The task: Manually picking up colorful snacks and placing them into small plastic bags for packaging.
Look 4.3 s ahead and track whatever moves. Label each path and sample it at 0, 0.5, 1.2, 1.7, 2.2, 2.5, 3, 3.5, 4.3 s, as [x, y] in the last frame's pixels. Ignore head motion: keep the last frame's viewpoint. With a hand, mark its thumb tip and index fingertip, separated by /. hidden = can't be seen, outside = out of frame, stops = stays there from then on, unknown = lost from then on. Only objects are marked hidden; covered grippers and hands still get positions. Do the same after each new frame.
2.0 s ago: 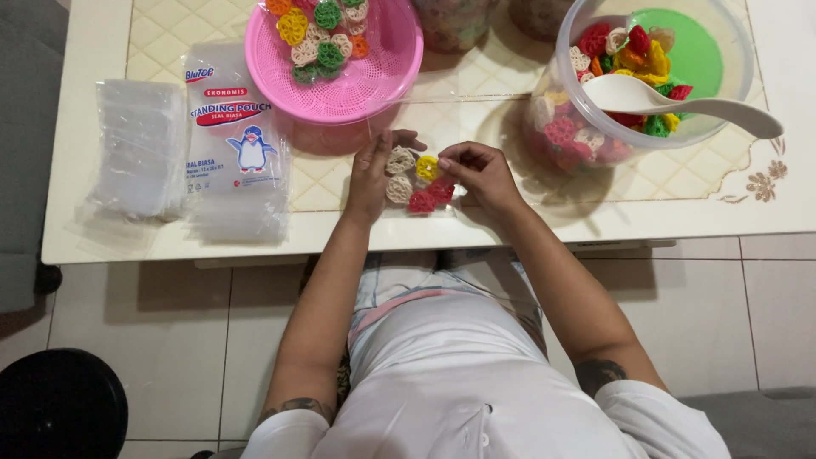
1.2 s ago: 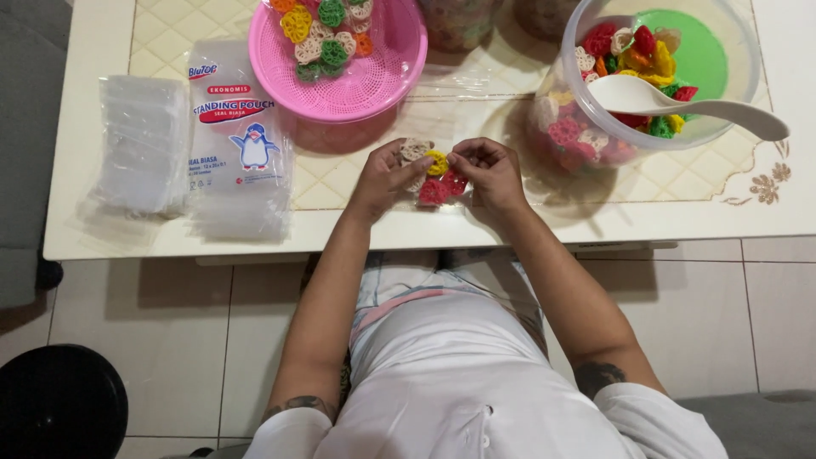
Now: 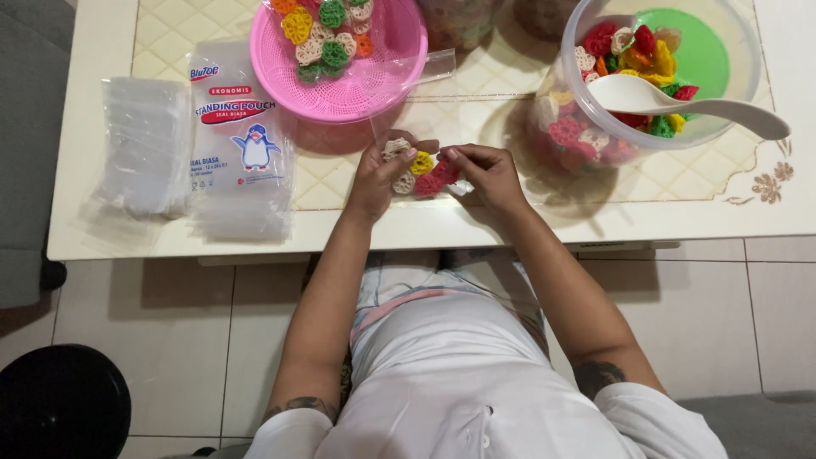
left hand: [414, 150]/[411, 139] [407, 138]/[424, 140] [391, 127]/[423, 133] [392, 131]/[413, 132] [397, 137]/[403, 140] [400, 138]/[402, 137] [390, 134]/[400, 132] [392, 140]/[393, 126] [393, 143]/[399, 137]
right hand: [445, 151]/[443, 149] [444, 160]/[447, 153] [434, 166]/[439, 157] [425, 191]/[427, 174] [424, 192]/[426, 175] [427, 189]/[428, 171] [432, 180]/[438, 165] stops

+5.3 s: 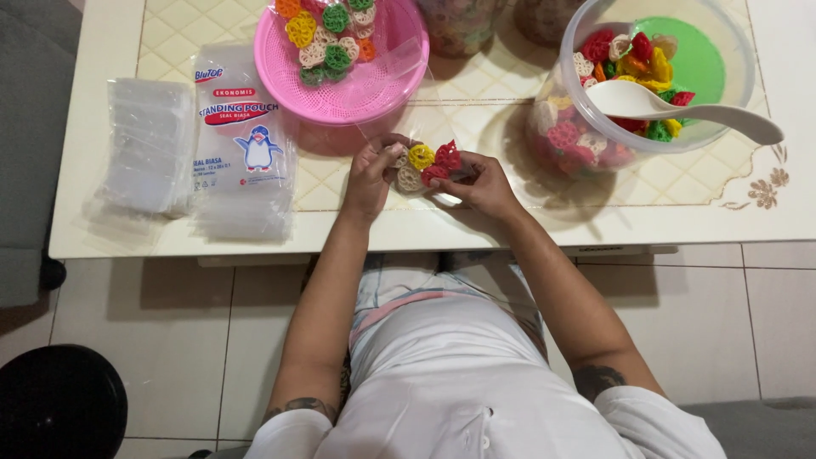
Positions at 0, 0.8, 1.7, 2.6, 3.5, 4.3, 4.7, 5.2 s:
clear plastic pouch with red, yellow and beige snacks: [414, 147] [419, 147] [424, 150] [423, 151] [394, 188] [407, 176] [418, 174] [420, 172]
white plastic spoon: [677, 111] [677, 111] [677, 111] [677, 111] [677, 111] [677, 111] [667, 106] [670, 57]
left hand: [400, 144]/[406, 138] [421, 162]/[415, 141] [425, 157]/[421, 142] [429, 169]/[419, 153] [375, 189]/[370, 152] [445, 219]/[418, 139] [447, 204]/[415, 133] [448, 204]/[417, 132]
right hand: [427, 189]/[433, 172] [430, 174]/[439, 175] [431, 185]/[440, 176] [428, 182]/[437, 169] [456, 152]/[455, 146] [515, 161]/[512, 138] [665, 103]/[700, 117] [677, 58]/[693, 58]

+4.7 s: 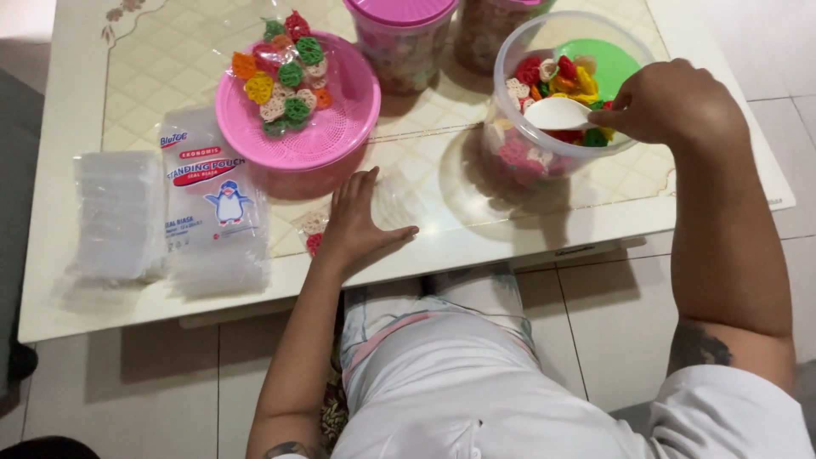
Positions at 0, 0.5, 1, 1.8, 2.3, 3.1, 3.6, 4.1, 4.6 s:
white plastic spoon: [593, 117] [586, 77] [576, 89] [596, 76] [505, 137] [515, 115] [563, 98] [578, 93] [537, 115]
beige round snack: hidden hidden [518, 101] [522, 81] [440, 155] hidden hidden hidden hidden
beige round snack: hidden hidden hidden hidden hidden hidden hidden [520, 101] [474, 133]
left hand: [414, 231]/[375, 169] [415, 231]/[377, 168] [415, 230]/[376, 168] [413, 233]/[377, 167] [425, 225]/[378, 155] stops
right hand: [590, 115]/[624, 123] [592, 77]/[607, 75] [578, 91]/[593, 85] [599, 77]/[620, 90] [521, 134]/[536, 140] [531, 121]/[541, 106] [573, 101]/[580, 97] [584, 93]/[599, 96] [554, 117]/[585, 130]

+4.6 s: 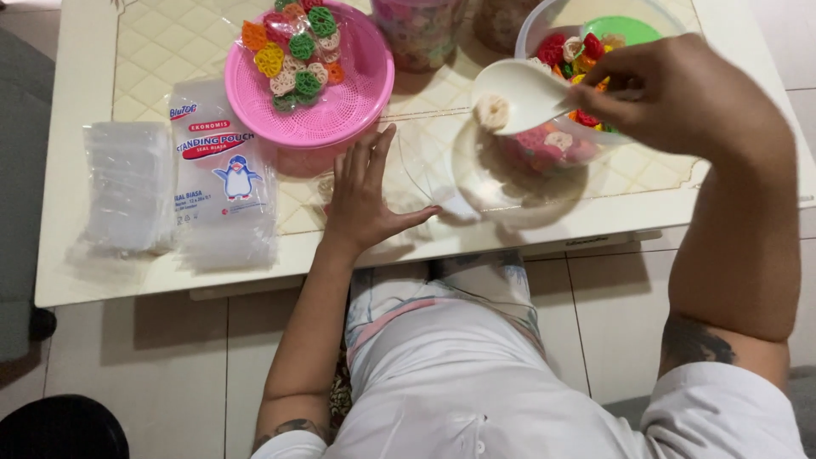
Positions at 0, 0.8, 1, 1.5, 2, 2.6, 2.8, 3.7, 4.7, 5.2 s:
clear plastic pouch with red, yellow and beige snacks: [393, 179] [390, 172] [390, 179] [390, 189] [391, 188] [391, 189] [391, 189] [417, 187] [399, 189] [393, 207]
white plastic spoon: [561, 94] [534, 98] [609, 46] [607, 80] [604, 97] [600, 100] [587, 108] [563, 132] [616, 68] [607, 100]
beige round snack: hidden hidden hidden hidden hidden hidden [529, 129] [499, 148] [402, 195] hidden
left hand: [438, 210]/[392, 129] [441, 195]/[383, 124] [433, 207]/[386, 127] [432, 216]/[393, 140] [431, 214]/[391, 137] [431, 215]/[392, 139] [431, 215]/[392, 139] [457, 225]/[425, 138] [443, 206]/[393, 126] [401, 172]/[392, 150]
right hand: [579, 96]/[611, 112] [540, 100]/[552, 85] [619, 47]/[639, 44] [616, 88]/[626, 86] [603, 99]/[632, 102] [600, 108]/[626, 103] [587, 116]/[614, 113] [579, 135]/[598, 141] [624, 75]/[646, 71] [613, 99]/[629, 70]

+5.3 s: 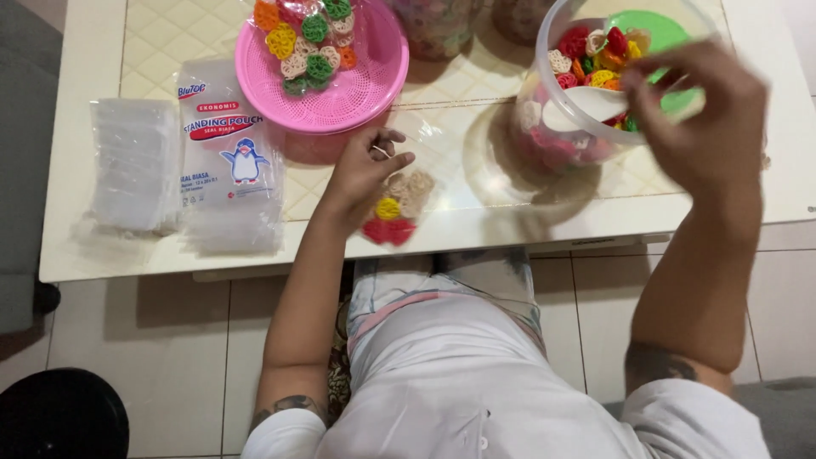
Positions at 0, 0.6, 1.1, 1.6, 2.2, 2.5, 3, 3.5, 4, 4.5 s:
clear plastic pouch with red, yellow and beige snacks: [402, 191] [427, 175] [442, 166] [443, 170] [438, 163] [417, 154] [412, 152] [412, 153] [405, 150] [416, 144]
left hand: [414, 156]/[404, 138] [397, 133]/[408, 126] [436, 178]/[433, 151] [433, 170]/[434, 150] [428, 180]/[423, 154] [400, 151]/[393, 132] [390, 141]/[383, 124] [389, 140]/[390, 129] [377, 133]/[379, 120] [387, 167]/[385, 157]
right hand: [621, 85]/[629, 74] [430, 162]/[432, 143] [446, 138]/[444, 136] [458, 135]/[445, 139] [466, 126]/[451, 129] [460, 132]/[442, 130] [452, 135]/[440, 131] [446, 141]/[440, 138] [445, 160]/[434, 136] [418, 186]/[449, 112]

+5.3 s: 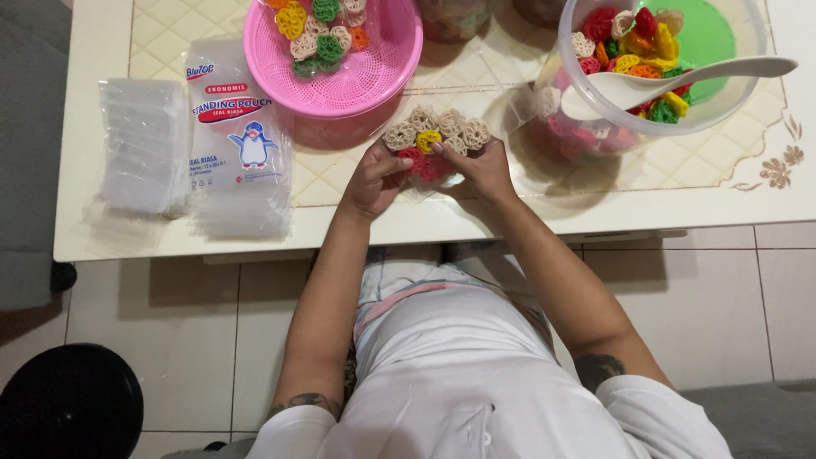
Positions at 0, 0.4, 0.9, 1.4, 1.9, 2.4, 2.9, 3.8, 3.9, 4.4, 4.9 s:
clear plastic pouch with red, yellow and beige snacks: [435, 134] [435, 136] [429, 142] [429, 142] [432, 140] [417, 137] [409, 173] [432, 172] stops
left hand: [415, 165]/[414, 119] [413, 160]/[413, 120] [406, 136]/[403, 130] [396, 150]/[405, 131] [403, 166]/[406, 120] [371, 125]/[378, 114] [382, 140]/[387, 145] [460, 130]/[418, 94] [476, 146]/[420, 83] [487, 156]/[425, 84] [480, 150]/[422, 86]
right hand: [428, 142]/[440, 129] [452, 124]/[446, 132] [429, 149]/[433, 151] [444, 142]/[445, 146] [447, 140]/[445, 138] [488, 121]/[462, 113] [455, 144]/[462, 125] [487, 132]/[483, 137] [483, 128]/[481, 145] [491, 149]/[491, 128] [667, 79]/[731, 55]

